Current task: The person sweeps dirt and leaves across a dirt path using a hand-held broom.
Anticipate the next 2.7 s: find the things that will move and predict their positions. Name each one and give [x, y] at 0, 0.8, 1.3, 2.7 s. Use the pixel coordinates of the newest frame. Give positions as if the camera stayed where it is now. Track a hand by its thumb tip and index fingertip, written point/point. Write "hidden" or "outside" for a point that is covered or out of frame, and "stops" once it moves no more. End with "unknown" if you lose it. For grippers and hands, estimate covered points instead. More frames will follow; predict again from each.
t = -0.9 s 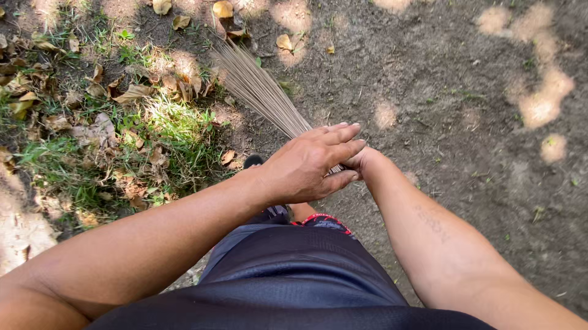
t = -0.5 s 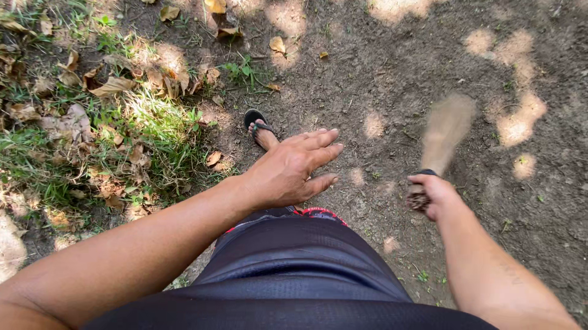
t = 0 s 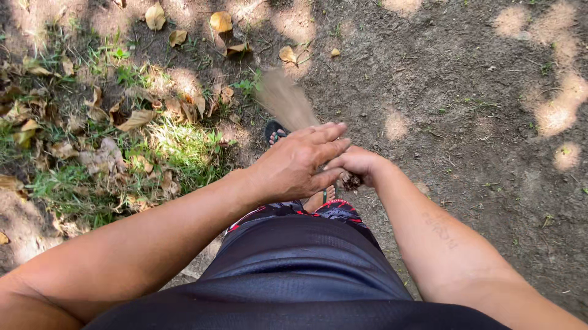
stick hand broom: [305, 124] [187, 85] [370, 55] outside
left hand: [337, 176]/[347, 141] [249, 99]/[244, 64] [263, 81]/[259, 43] outside
right hand: [329, 168]/[327, 160] [251, 76]/[239, 86] [344, 68]/[350, 73] outside

